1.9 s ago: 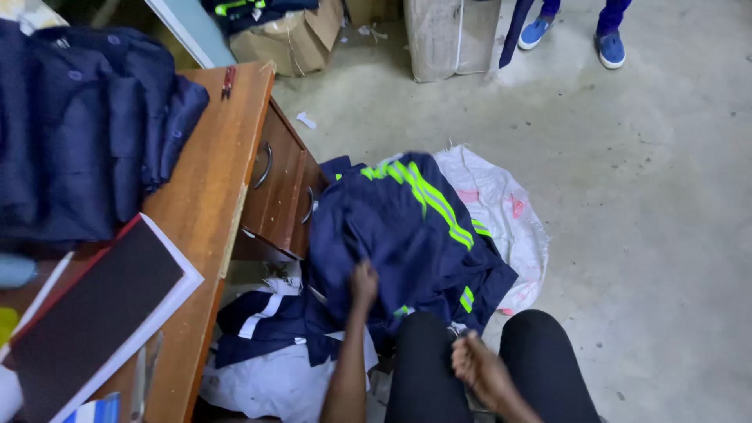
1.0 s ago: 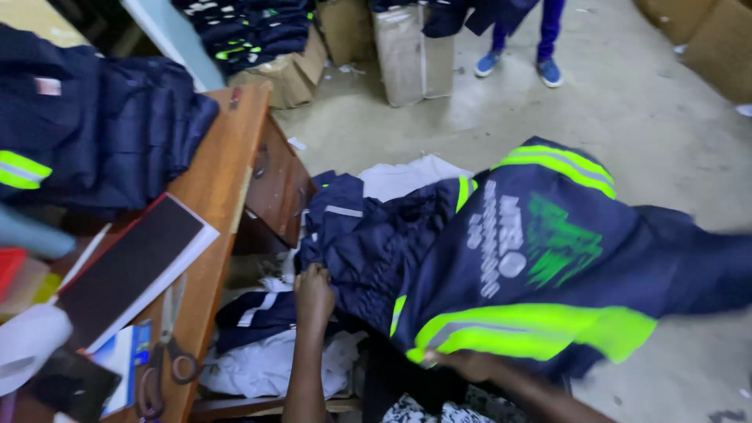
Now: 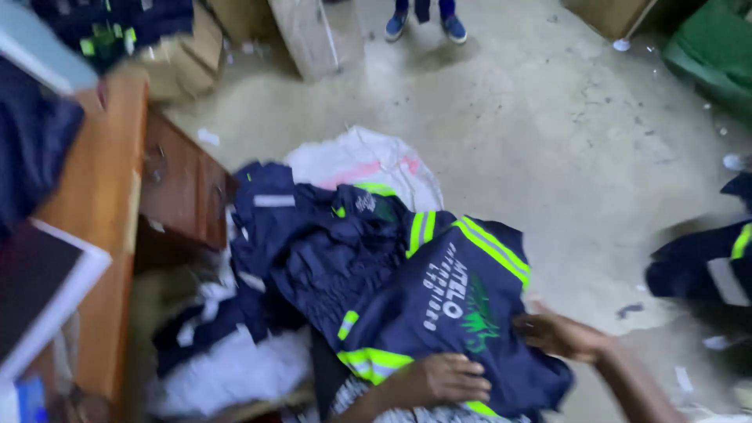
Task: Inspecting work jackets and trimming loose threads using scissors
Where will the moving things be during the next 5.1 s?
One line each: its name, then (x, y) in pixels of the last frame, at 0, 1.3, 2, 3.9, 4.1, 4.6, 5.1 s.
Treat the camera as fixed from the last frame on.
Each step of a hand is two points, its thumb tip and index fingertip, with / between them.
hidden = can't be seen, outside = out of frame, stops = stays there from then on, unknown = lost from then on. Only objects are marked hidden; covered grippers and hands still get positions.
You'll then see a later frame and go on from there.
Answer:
navy work jacket with neon stripes and green logo: (435, 296) (417, 293) (394, 289) (394, 302) (399, 301) (418, 300) (413, 301)
small purple thread snips: outside outside outside hidden (322, 352) (381, 335) (379, 346)
left hand: (463, 394)/(486, 398) (462, 403)/(477, 394) (445, 404)/(471, 398) unknown
right hand: (539, 302)/(512, 323) (457, 328)/(454, 333) (434, 294)/(420, 306) (456, 340)/(435, 329) (465, 338)/(444, 326) (492, 352)/(472, 341) (477, 334)/(457, 325)

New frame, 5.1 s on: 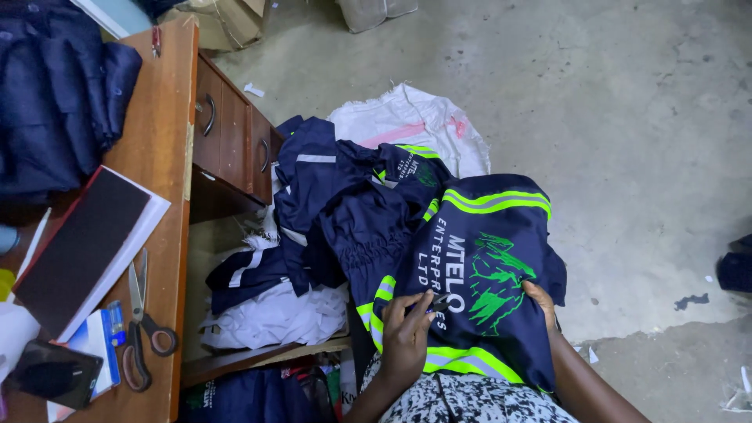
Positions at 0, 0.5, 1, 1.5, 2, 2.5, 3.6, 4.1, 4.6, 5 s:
small purple thread snips: (425, 308) (426, 295) (426, 302) (447, 310) (449, 327) (452, 314) (454, 309) (447, 305) (450, 303) (444, 282)
left hand: (430, 312)/(430, 290) (429, 302)/(425, 279) (424, 305)/(422, 286) (446, 319)/(444, 294) (460, 325)/(453, 298) (456, 323)/(452, 300) (455, 321)/(452, 296) (445, 316)/(443, 292) (445, 310)/(450, 290) (437, 290)/(450, 268)
right hand: (525, 306)/(503, 294) (515, 296)/(493, 284) (481, 278)/(459, 267) (513, 289)/(496, 284) (509, 289)/(492, 284) (512, 302)/(508, 285) (516, 296)/(501, 294) (515, 301)/(496, 294) (514, 314)/(512, 302) (514, 312)/(495, 295)

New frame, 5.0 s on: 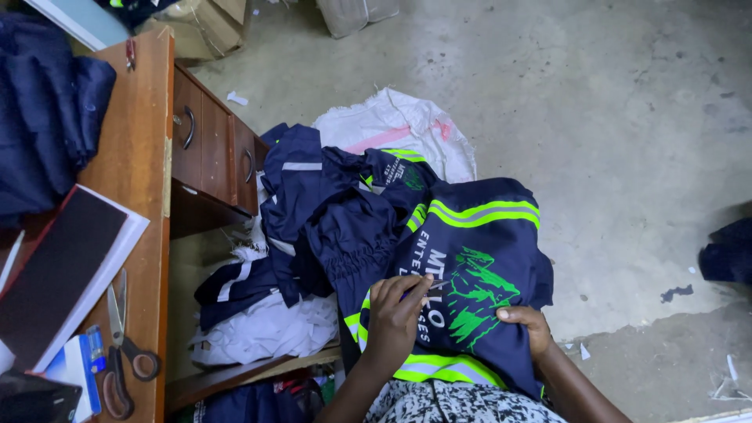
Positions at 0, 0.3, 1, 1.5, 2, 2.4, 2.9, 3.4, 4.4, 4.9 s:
small purple thread snips: (423, 291) (428, 289) (431, 292) (430, 290) (438, 302) (450, 301) (449, 299) (449, 300) (448, 298) (465, 331)
left hand: (420, 298)/(431, 276) (425, 294)/(437, 274) (427, 295)/(431, 276) (429, 291)/(434, 274) (436, 307)/(436, 284) (447, 312)/(443, 288) (448, 311)/(445, 288) (448, 310)/(446, 288) (444, 304)/(446, 285) (479, 334)/(474, 284)
right hand: (500, 315)/(482, 299) (500, 323)/(494, 311) (494, 320)/(482, 299) (497, 323)/(487, 317) (494, 320)/(484, 304) (494, 321)/(482, 306) (494, 323)/(481, 313) (493, 324)/(481, 313) (496, 328)/(483, 314) (523, 291)/(496, 283)

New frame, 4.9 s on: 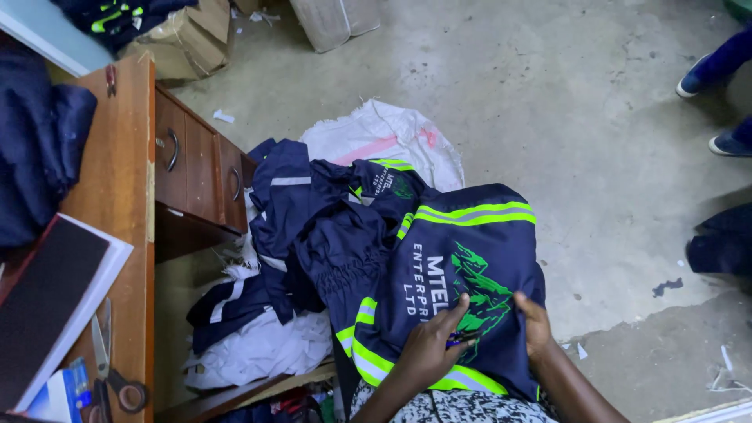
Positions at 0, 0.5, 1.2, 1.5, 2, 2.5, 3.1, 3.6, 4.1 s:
small purple thread snips: (458, 340) (442, 293) (453, 290) (453, 289) (451, 290) (433, 283) (426, 324) (415, 315) hidden
left hand: (471, 342)/(465, 292) (442, 299)/(438, 268) (455, 302)/(449, 274) (456, 300)/(448, 274) (451, 299)/(444, 273) (440, 288)/(434, 265) (426, 329)/(424, 307) (422, 325)/(416, 299) (424, 291)/(433, 272)
right hand: (514, 295)/(488, 288) (508, 301)/(481, 300) (510, 306)/(485, 298) (506, 306)/(482, 299) (506, 306)/(486, 307) (494, 324)/(477, 295) (503, 310)/(477, 304) (516, 309)/(487, 307) (504, 274)/(480, 275)

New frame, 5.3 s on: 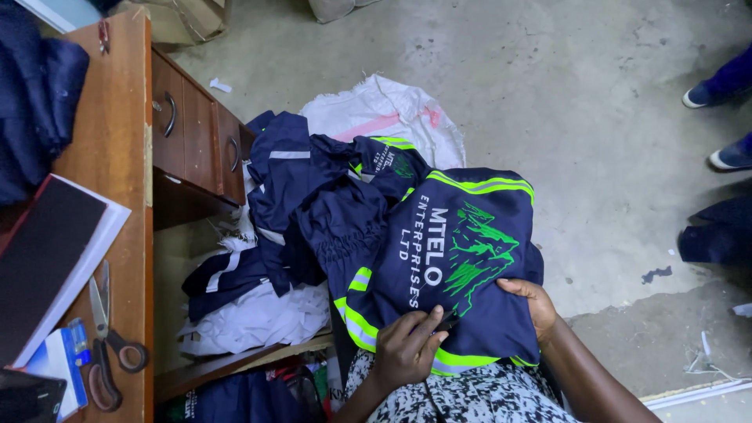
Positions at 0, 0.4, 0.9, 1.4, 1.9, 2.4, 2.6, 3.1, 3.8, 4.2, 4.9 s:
small purple thread snips: (444, 325) (446, 322) (444, 321) (444, 332) (446, 325) (447, 328) (448, 325) (446, 325) (458, 324) (468, 296) (487, 292)
left hand: (443, 333)/(441, 309) (449, 329)/(445, 308) (447, 326)/(444, 307) (447, 341)/(444, 317) (449, 338)/(444, 313) (451, 337)/(446, 314) (453, 333)/(447, 315) (449, 334)/(443, 313) (457, 326)/(471, 300) (472, 305)/(472, 279) (494, 298)/(489, 276)
right hand: (502, 285)/(477, 288) (500, 287)/(474, 291) (502, 288)/(475, 290) (503, 285)/(479, 285) (503, 286)/(478, 285) (501, 286)/(477, 286) (500, 287)/(476, 288) (500, 287)/(476, 288) (506, 283)/(490, 258) (503, 260)/(495, 245) (500, 267)/(494, 248)

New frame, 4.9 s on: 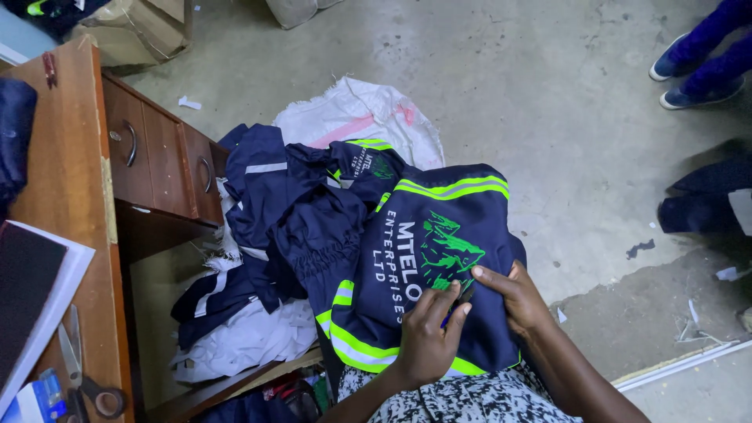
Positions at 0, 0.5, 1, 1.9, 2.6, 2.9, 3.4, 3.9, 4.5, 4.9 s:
small purple thread snips: (458, 300) (449, 300) (444, 306) (441, 305) (369, 291) (386, 305) (394, 328) (395, 330) (402, 330) (402, 323)
left hand: (465, 305)/(459, 282) (456, 305)/(451, 284) (451, 312)/(445, 290) (449, 310)/(440, 288) (366, 278)/(372, 259) (395, 308)/(393, 286) (400, 331)/(397, 312) (402, 336)/(401, 315) (407, 332)/(405, 316) (406, 324)/(403, 310)
right hand: (471, 270)/(465, 251) (473, 264)/(464, 252) (478, 263)/(468, 251) (470, 269)/(460, 253) (451, 317)/(440, 307) (443, 300)/(433, 300) (453, 299)/(437, 307) (454, 306)/(438, 309) (451, 305)/(440, 307) (447, 312)/(436, 304)

